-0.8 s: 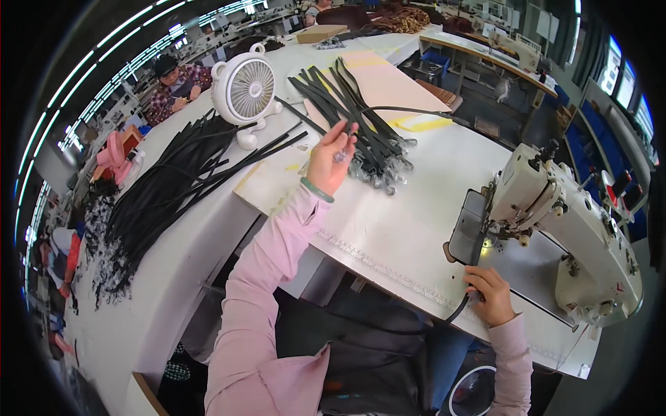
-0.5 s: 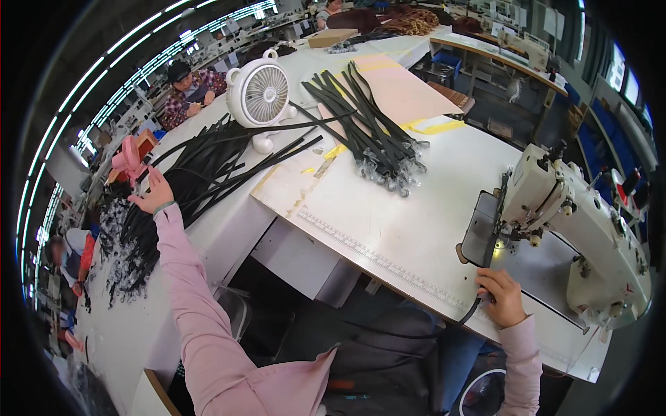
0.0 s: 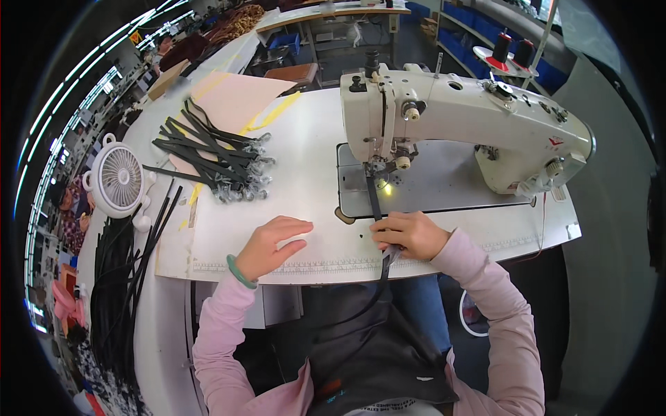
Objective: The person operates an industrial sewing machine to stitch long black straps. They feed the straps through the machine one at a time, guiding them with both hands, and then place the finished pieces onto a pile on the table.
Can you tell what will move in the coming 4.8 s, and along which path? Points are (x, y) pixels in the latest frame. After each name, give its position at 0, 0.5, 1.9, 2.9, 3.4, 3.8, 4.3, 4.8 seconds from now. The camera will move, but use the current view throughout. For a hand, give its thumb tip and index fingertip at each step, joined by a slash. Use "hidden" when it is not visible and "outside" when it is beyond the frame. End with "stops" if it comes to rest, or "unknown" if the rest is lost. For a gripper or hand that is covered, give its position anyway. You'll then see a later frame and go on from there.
long black strap: (383, 277) (385, 277) (377, 216) (378, 211) (377, 207) (376, 198) (373, 181) hidden
metal thread snips: (392, 255) (392, 258) (391, 259) (394, 257) (393, 256) (393, 256) (419, 256) (424, 256)
left hand: (295, 242)/(303, 224) (368, 203)/(371, 192) (371, 210)/(375, 190) (373, 210)/(375, 191) unknown
right hand: (388, 246)/(383, 238) (386, 251)/(384, 244) (386, 252)/(384, 245) (392, 248)/(384, 241) (388, 249)/(383, 241) (389, 248)/(385, 240) (411, 247)/(412, 240) (417, 245)/(417, 238)

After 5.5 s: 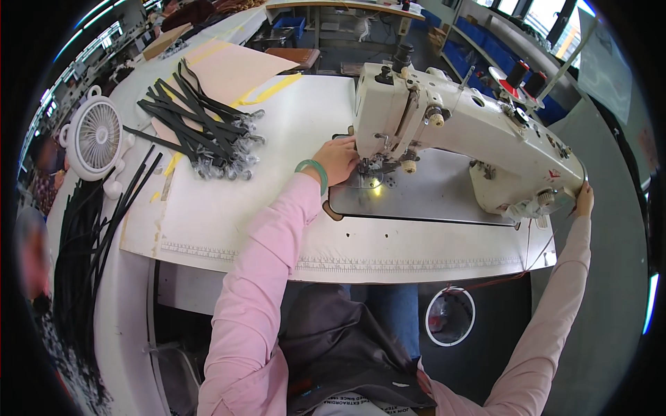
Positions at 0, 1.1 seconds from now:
left hand: (355, 162)/(359, 160) (349, 177)/(345, 173)

